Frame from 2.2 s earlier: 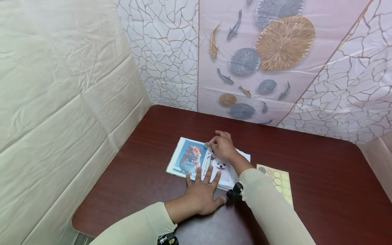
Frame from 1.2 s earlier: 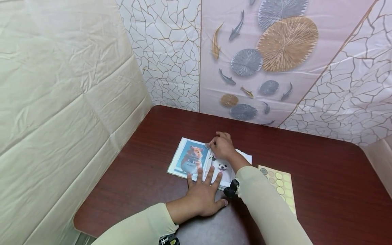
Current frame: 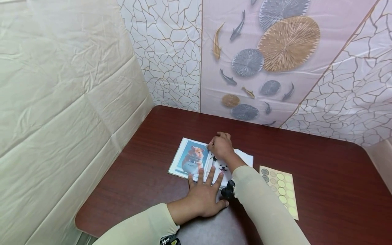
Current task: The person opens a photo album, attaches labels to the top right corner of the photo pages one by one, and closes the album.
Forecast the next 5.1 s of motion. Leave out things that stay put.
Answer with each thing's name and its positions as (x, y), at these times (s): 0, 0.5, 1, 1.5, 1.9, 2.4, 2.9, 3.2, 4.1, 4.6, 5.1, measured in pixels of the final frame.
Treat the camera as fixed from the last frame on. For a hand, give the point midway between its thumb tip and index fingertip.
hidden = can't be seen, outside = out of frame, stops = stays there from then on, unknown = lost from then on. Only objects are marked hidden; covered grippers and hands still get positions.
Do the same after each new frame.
right hand: (214, 146) (212, 147) (214, 145) (225, 145) (230, 146) (236, 148) (242, 153) (245, 157) (258, 169) (265, 175) (270, 182)

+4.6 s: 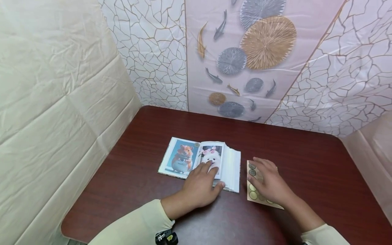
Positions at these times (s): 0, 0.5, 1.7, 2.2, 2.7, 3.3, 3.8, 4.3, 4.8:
left hand: (223, 174) (229, 178) (250, 191) (255, 191) (254, 182) (254, 175) (257, 178) stops
right hand: (252, 169) (257, 175) (261, 183) (261, 184) (262, 183) (263, 185) (263, 187) (262, 188) (266, 183)

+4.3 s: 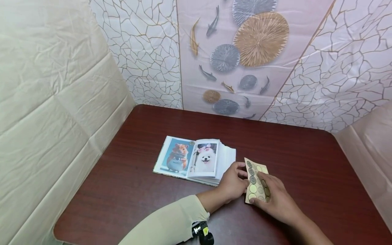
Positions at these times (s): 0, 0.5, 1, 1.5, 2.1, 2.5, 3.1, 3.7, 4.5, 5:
round gold sticker: hidden hidden (255, 181) (255, 181) (255, 181) (255, 182) (257, 182) (263, 179) stops
left hand: (251, 173) (251, 175) (253, 176) (253, 176) (253, 176) (252, 176) (252, 176) (251, 177) (251, 180) (255, 182)
right hand: (257, 185) (261, 180) (260, 180) (260, 181) (260, 181) (260, 183) (262, 185) (269, 183) stops

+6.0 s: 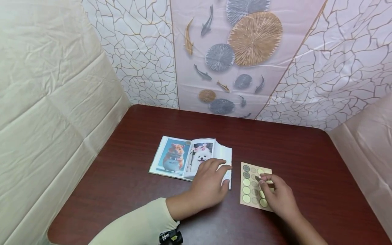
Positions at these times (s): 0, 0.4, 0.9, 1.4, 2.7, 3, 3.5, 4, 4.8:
round gold sticker: (258, 178) (257, 178) (256, 177) (257, 176) (249, 165) (245, 163) (241, 159) (235, 156) (229, 152)
left hand: (233, 173) (222, 173) (217, 177) (219, 180) unknown
right hand: (263, 180) (263, 179) (262, 179) (262, 178) (255, 164) (252, 162) (247, 159) (241, 156) (235, 152)

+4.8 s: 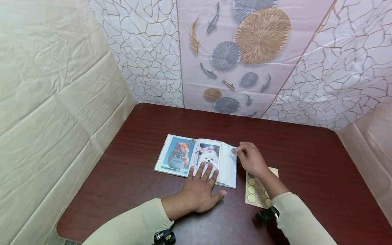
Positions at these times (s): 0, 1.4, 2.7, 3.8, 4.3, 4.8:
round gold sticker: (234, 151) (228, 146) (222, 144) (219, 143) stops
right hand: (240, 151) (234, 146) (229, 143) (225, 143) stops

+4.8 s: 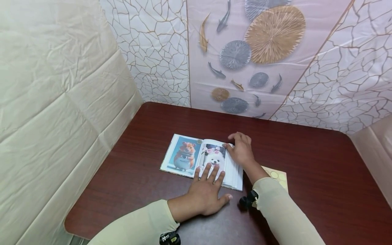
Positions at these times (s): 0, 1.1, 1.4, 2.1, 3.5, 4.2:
right hand: (230, 143) (237, 154) (241, 159) (242, 170) (237, 180) (231, 187)

